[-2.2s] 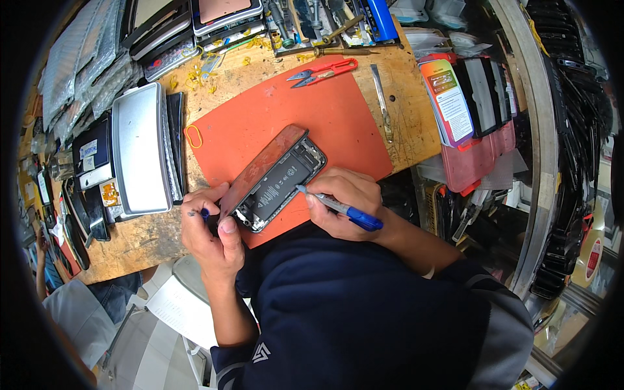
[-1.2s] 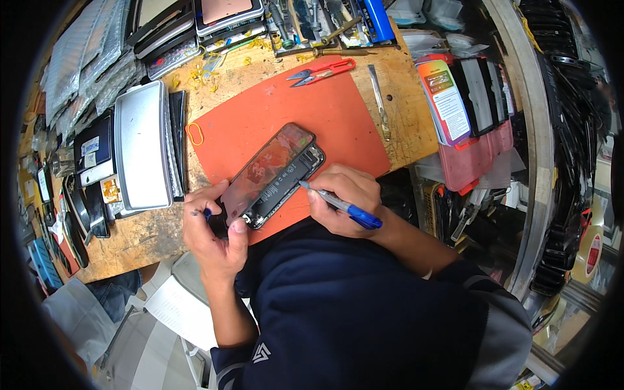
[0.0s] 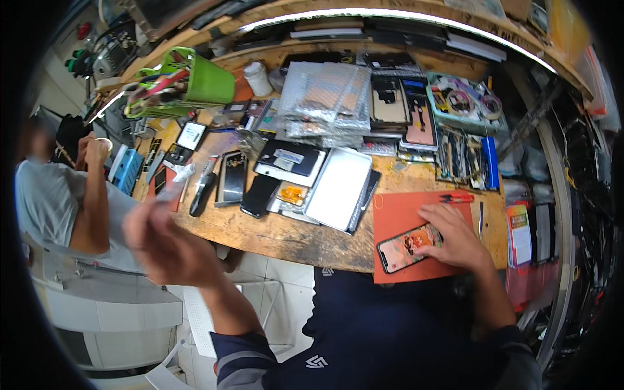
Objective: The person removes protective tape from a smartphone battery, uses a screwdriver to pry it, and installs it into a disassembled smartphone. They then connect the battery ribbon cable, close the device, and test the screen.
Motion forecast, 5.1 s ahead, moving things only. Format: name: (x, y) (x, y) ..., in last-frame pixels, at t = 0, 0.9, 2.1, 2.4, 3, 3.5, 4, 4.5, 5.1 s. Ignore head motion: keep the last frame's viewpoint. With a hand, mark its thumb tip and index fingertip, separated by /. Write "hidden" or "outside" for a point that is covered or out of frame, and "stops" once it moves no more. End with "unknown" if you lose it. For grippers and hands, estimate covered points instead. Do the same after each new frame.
black smartphone: (409, 248) (409, 259) (395, 247) (392, 248) (394, 248) (414, 238) (421, 244) (423, 239) (426, 218)
left hand: (156, 210)/(148, 202) (384, 287)/(384, 235) (341, 228)/(376, 199) (372, 218)/(381, 205) (379, 226)/(380, 206) (382, 232)/(382, 219) (405, 235)/(399, 233) (404, 225)/(401, 221) (404, 207)/(410, 199)
right hand: (418, 255)/(422, 211) (430, 276)/(424, 241) (400, 290)/(410, 258) (396, 289)/(408, 258) (398, 289)/(409, 260) (436, 249)/(443, 238) (428, 252)/(438, 240) (445, 245)/(449, 245) (443, 221)/(448, 211)

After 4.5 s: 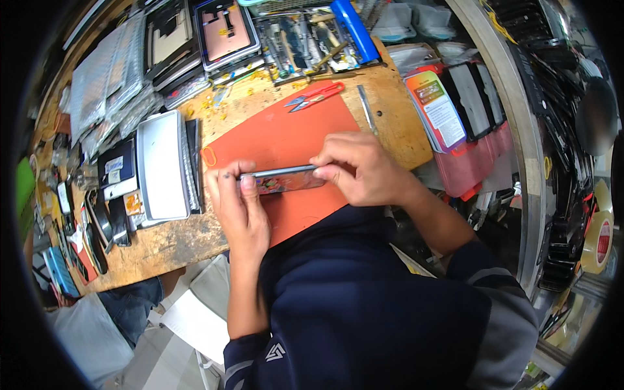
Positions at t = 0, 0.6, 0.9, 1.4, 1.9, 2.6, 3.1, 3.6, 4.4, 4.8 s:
black smartphone: (285, 177) (256, 162) (291, 176) (278, 196) (270, 197) (236, 188) (243, 222) (257, 223) (256, 185) (309, 156)
left hand: (249, 173)/(246, 166) (222, 162)/(225, 146) (260, 181)/(278, 161) (253, 205)/(252, 196) (256, 198)/(255, 191) (227, 192)/(219, 176) (260, 241)/(253, 229) (283, 249)/(269, 243) (267, 188)/(243, 178) (317, 162)/(300, 149)
right hand: (322, 170)/(325, 168) (281, 155)/(283, 137) (310, 171)/(322, 165) (315, 194)/(320, 187) (293, 196)/(296, 188) (272, 178)/(263, 171) (243, 206)/(241, 197) (178, 146)/(181, 136) (316, 156)/(298, 155) (334, 157)/(315, 111)

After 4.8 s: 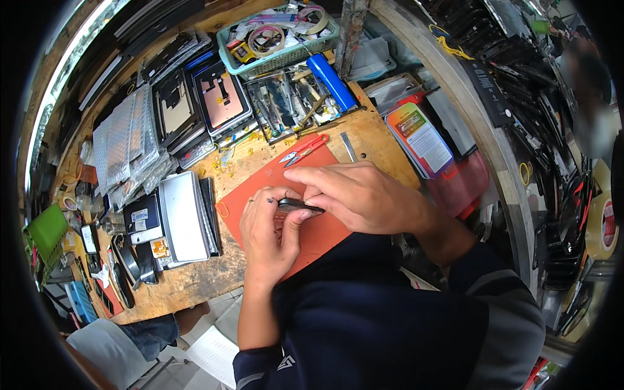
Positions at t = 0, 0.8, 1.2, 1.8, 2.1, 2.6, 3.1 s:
black smartphone: (298, 206) (278, 222) (266, 242) (257, 238) (253, 238) (248, 236) (249, 245)
left hand: (308, 208)/(292, 200) (310, 216)/(305, 205) (298, 230)/(277, 229) (282, 231)/(259, 224) (277, 235)/(251, 227) (274, 230)/(246, 220) (267, 241)/(248, 235)
right hand: (317, 204)/(293, 172) (323, 204)/(299, 181) (294, 237)/(265, 209) (268, 237)/(229, 220) (266, 237)/(220, 220) (258, 235)/(210, 223) (256, 237)/(212, 223)

